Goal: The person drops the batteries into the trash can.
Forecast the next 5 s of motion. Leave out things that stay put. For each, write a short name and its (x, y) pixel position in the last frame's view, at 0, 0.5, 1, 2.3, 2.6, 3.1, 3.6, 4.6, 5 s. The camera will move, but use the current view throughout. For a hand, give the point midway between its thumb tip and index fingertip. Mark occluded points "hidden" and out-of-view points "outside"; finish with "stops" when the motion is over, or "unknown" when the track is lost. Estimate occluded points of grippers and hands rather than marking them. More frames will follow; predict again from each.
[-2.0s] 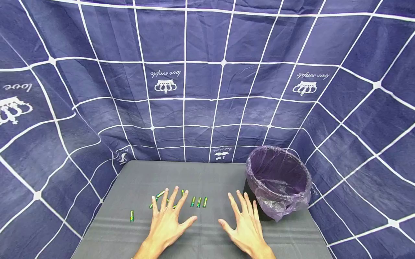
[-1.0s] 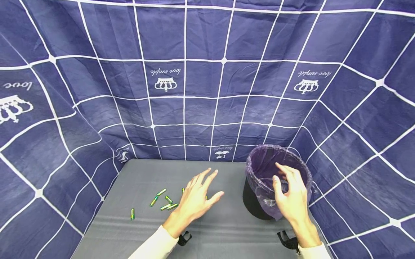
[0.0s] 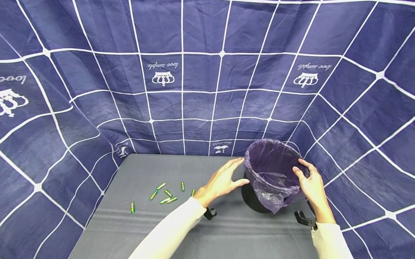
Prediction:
black trash can with purple liner: (274, 176) (269, 177) (257, 179) (243, 188) stops
left hand: (245, 171) (243, 172) (232, 172) (215, 182) (216, 185) (210, 193) (199, 195) (202, 199) (203, 199)
right hand: (298, 165) (294, 171) (283, 172) (271, 179) (267, 174) (257, 167) stops

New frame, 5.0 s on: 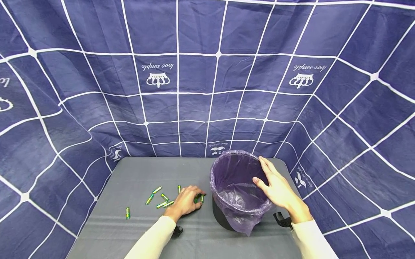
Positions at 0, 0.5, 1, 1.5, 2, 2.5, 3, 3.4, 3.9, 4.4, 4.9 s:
green and gold battery: (202, 199) (201, 190) (199, 176) (205, 164) (221, 155) (236, 157) hidden hidden hidden hidden hidden
left hand: (200, 202) (199, 193) (196, 178) (203, 165) (220, 156) (235, 158) (235, 161) (226, 161) (214, 163) (201, 172) (194, 191)

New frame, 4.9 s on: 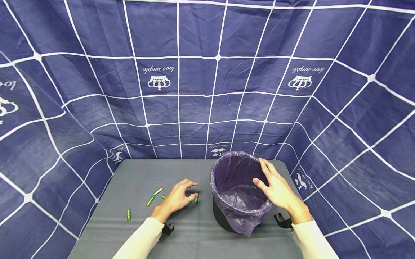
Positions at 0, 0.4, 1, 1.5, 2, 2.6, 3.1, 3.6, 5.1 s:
green and gold battery: (196, 200) (196, 200) (196, 200) (196, 201) (196, 201) (197, 194) (200, 183) (206, 169) (232, 197)
left hand: (195, 192) (194, 203) (194, 204) (194, 204) (194, 204) (196, 197) (198, 185) (204, 171) (234, 159)

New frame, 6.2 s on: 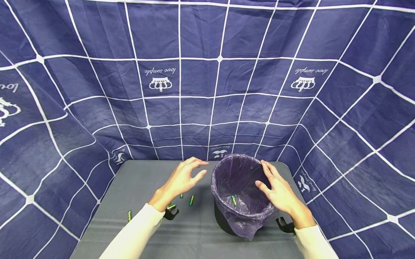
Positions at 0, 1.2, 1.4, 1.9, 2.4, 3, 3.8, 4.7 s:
green and gold battery: (191, 201) (191, 201) (191, 201) (191, 201) (191, 201) (192, 202) (193, 202) (197, 191)
left hand: (205, 170) (187, 201) (186, 204) (187, 205) (188, 204) (189, 205) (190, 205) (195, 193)

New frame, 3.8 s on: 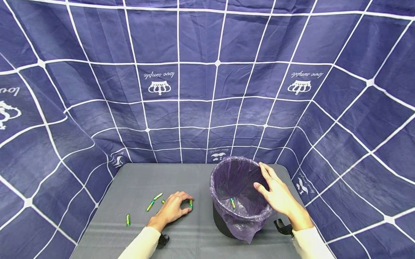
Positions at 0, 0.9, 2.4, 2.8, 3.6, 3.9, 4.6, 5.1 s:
green and gold battery: (191, 204) (196, 192) (218, 171) (226, 169) (235, 167) (237, 211) stops
left hand: (189, 207) (194, 195) (216, 174) (224, 171) (233, 169) (232, 172) (211, 174) (194, 179)

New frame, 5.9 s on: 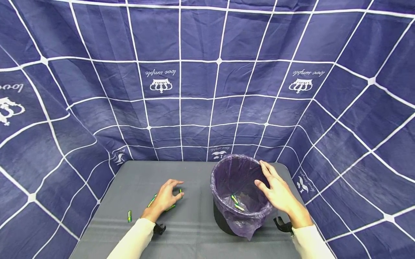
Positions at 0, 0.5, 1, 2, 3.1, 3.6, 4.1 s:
green and gold battery: (180, 191) (180, 191) (180, 192) (180, 193) (185, 180) (196, 169) (217, 160)
left hand: (179, 190) (178, 194) (178, 196) (178, 196) (185, 182) (197, 171) (217, 162)
right hand: (257, 172) (257, 172) (257, 172) (256, 173) (250, 167) stops

